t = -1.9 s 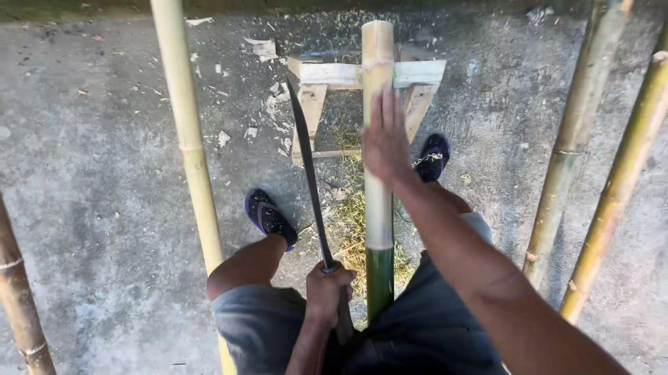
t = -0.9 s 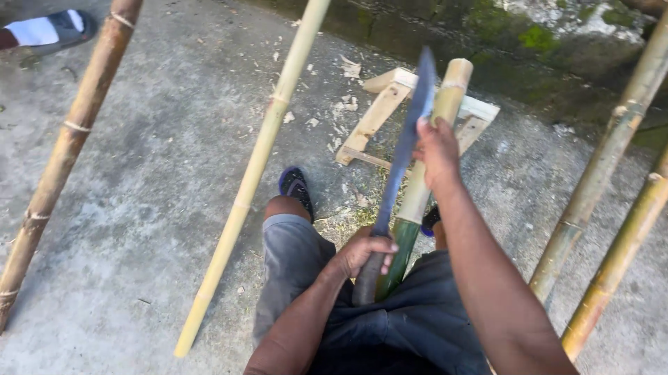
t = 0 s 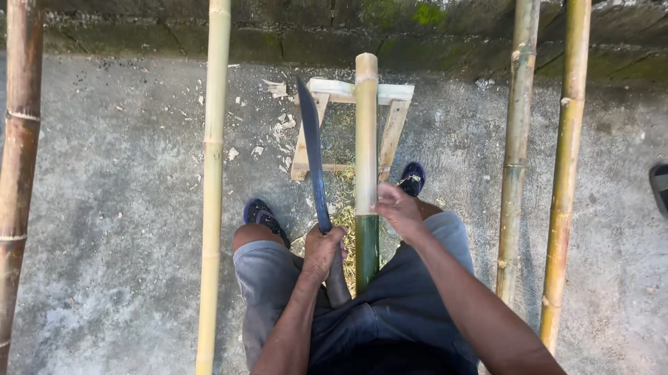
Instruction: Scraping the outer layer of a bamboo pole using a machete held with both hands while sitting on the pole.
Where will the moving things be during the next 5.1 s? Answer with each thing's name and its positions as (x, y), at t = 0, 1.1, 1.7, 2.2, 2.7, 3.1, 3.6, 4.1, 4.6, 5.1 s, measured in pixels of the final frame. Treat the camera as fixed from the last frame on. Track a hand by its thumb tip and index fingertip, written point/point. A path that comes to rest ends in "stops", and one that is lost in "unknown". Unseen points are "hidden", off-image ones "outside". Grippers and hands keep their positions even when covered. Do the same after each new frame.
machete with wooden handle: (318, 193) (359, 88) (355, 80) (348, 88) (341, 93) (348, 65) (356, 81) (358, 88) (362, 93) (354, 93)
left hand: (344, 225)/(339, 230) (320, 89)/(308, 95) (318, 81)/(307, 83) (317, 84)/(307, 86) (323, 83)/(311, 83) (321, 65)/(312, 63) (319, 87)/(310, 89) (321, 90)/(309, 93) (317, 100)/(306, 102) (315, 99)/(304, 103)
right hand: (373, 199)/(377, 191) (403, 83)/(408, 77) (401, 77)/(405, 74) (404, 88)/(405, 86) (403, 98)/(405, 97) (403, 68)/(405, 66) (402, 75)/(408, 75) (402, 80)/(407, 79) (398, 79)/(405, 79) (395, 81)/(402, 79)

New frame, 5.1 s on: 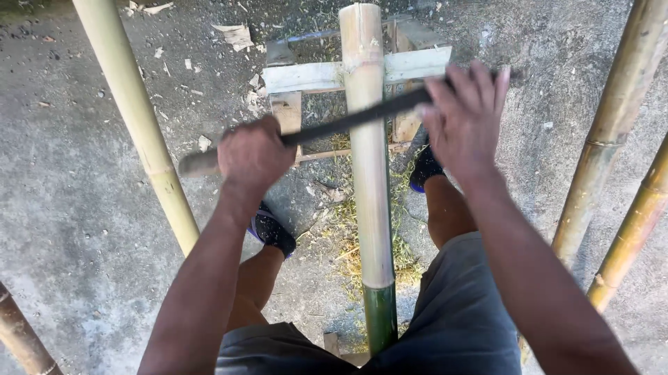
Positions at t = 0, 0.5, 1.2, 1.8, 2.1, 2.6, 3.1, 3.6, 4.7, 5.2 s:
machete with wooden handle: (350, 122) (323, 56) (335, 90) (310, 181) (275, 242) (321, 294) outside (298, 347) (291, 298) (295, 300)
left hand: (288, 134)/(274, 144) (283, 86)/(274, 82) (292, 100)/(261, 115) (300, 232)/(307, 246) (299, 282)/(305, 290) (351, 348)/(339, 349) outside (332, 364)/(323, 353) (320, 320)/(312, 317) (322, 322)/(314, 319)
right hand: (418, 103)/(429, 83) (428, 28)/(439, 21) (413, 55)/(414, 55) (379, 176)/(406, 137) (357, 64)/(372, 11) (350, 224)/(337, 201) (328, 345)/(329, 338) (542, 315)/(539, 313) (337, 128)/(312, 80) (328, 104)/(344, 54)

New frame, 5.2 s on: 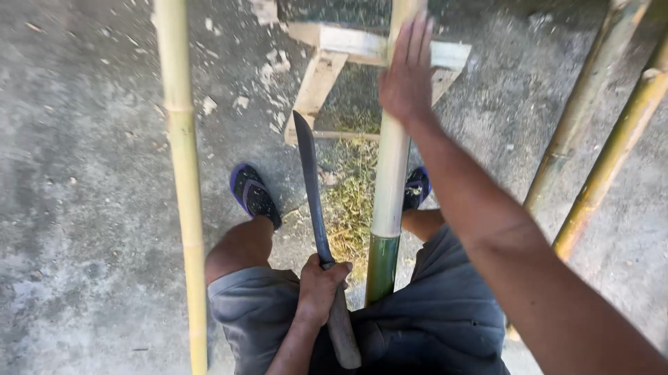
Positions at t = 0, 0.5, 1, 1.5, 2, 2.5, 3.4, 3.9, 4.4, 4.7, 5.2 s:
machete with wooden handle: (322, 242) (335, 266) (333, 266) (336, 265) (339, 268) (343, 268) (350, 264) (350, 263) (341, 263) (352, 265) (352, 263)
left hand: (348, 263)/(337, 264) (359, 282)/(349, 279) (357, 275)/(353, 273) (359, 273)/(354, 270) (359, 273)/(356, 271) (365, 274)/(360, 271) (371, 277)/(366, 276) (371, 276)/(364, 274) (365, 269)/(356, 267) (374, 277)/(364, 274) (373, 278)/(368, 275)
right hand: (384, 66)/(410, 23) (376, 263)/(388, 225) (416, 252)/(412, 241) (565, 296)/(513, 267) (553, 270)/(508, 249) (554, 270)/(509, 247) (539, 263)/(501, 244) (537, 263)/(501, 245) (527, 310)/(524, 286) (484, 341)/(490, 317) (483, 305)/(486, 296)

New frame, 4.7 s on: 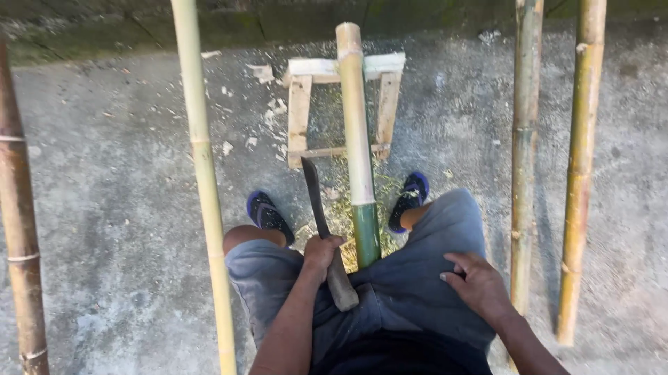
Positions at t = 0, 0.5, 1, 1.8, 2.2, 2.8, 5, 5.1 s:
machete with wooden handle: (324, 232) (322, 230) (318, 225) (315, 216) (316, 219) (312, 248) (315, 35) (315, 35)
left hand: (343, 239)/(337, 242) (342, 240)/(340, 241) (336, 234)/(333, 237) (334, 218)/(328, 224) (336, 224)/(330, 227) (330, 243)/(328, 249) (314, 37)/(303, 38) (314, 38)/(303, 39)
right hand: (444, 277)/(447, 255) (441, 248)/(446, 243) (355, 226)/(368, 211) (344, 217)/(366, 209) (346, 219)/(361, 212) (494, 254)/(498, 245) unknown

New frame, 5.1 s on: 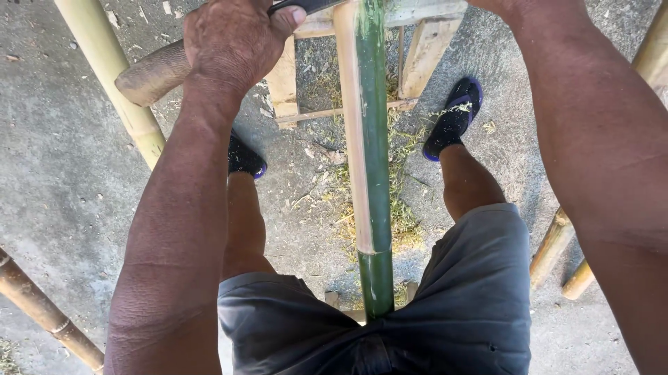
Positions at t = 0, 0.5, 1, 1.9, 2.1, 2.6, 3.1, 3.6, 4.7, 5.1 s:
machete with wooden handle: (303, 4) (307, 13) (334, 73) (363, 308) (367, 312) (360, 175) (352, 138) (345, 102) (350, 211) (306, 34)
left hand: (302, 17)/(279, 10) (302, 31)/(272, 34) (319, 93)/(283, 99) (345, 324)/(318, 316) (345, 329)/(320, 320) (340, 194)/(303, 200) unknown

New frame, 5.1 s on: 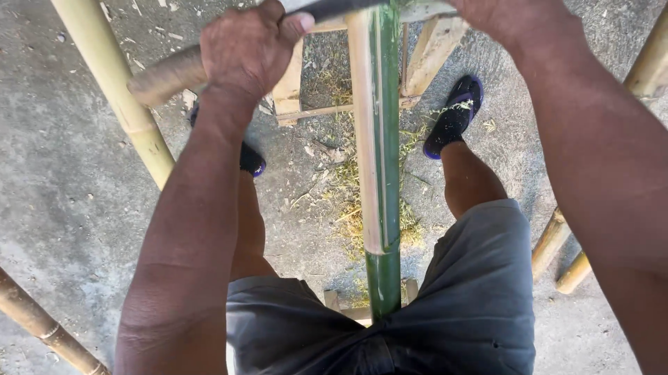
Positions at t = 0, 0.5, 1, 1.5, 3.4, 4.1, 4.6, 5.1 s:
machete with wooden handle: (318, 10) (334, 24) (353, 142) (358, 267) (328, 27) (355, 202) (361, 255) (361, 252)
left hand: (314, 23)/(275, 34) (318, 41)/(283, 49) (327, 157)/(300, 164) (348, 282)/(323, 277) (312, 38)/(281, 45) (338, 218)/(311, 220) (349, 261)/(323, 255) (346, 261)/(321, 256)
right hand: outside (426, 10)/(443, 5) (414, 141)/(450, 118) (423, 272)/(446, 251) unknown

